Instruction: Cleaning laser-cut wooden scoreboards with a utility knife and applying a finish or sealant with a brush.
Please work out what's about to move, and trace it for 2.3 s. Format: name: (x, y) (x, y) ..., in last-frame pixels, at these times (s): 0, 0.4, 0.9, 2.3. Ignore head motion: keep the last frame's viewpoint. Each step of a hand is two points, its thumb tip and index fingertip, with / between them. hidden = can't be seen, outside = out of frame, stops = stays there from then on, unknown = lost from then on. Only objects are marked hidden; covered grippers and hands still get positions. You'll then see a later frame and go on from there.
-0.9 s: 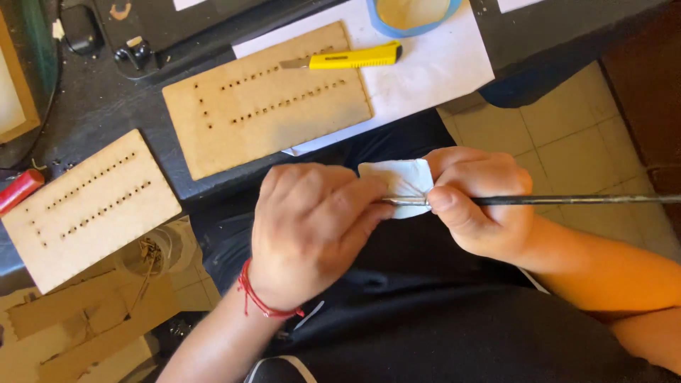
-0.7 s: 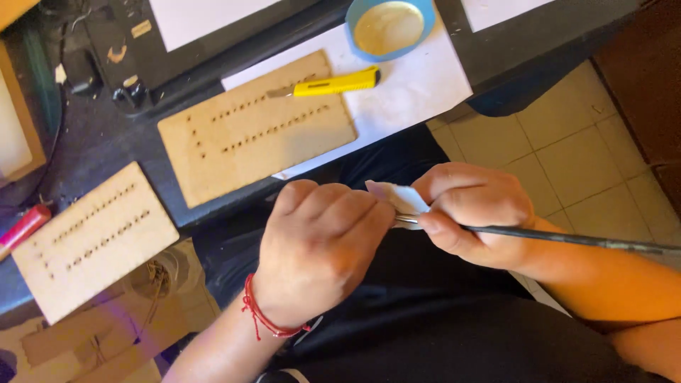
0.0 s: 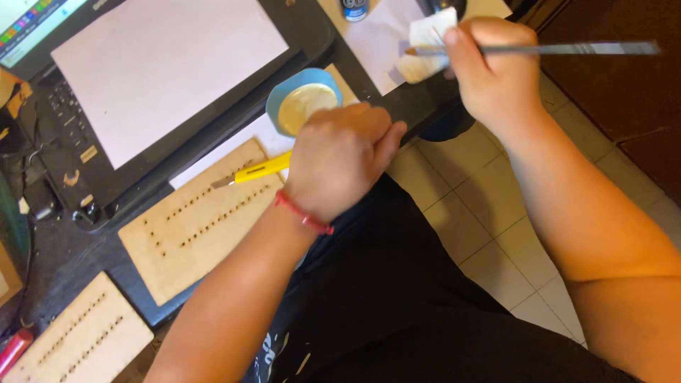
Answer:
black-handled paintbrush: (532, 49) (501, 40) (534, 30) (335, 54)
small white paper tissue: (428, 45) (417, 47) (405, 51) hidden
left hand: (398, 127)/(368, 150) (393, 101)/(419, 90) (392, 200)/(348, 217) (299, 140)/(264, 99)
right hand: (450, 31)/(453, 69) (436, 38)/(443, 78) (485, 8)/(446, 16) (316, 79)/(323, 77)

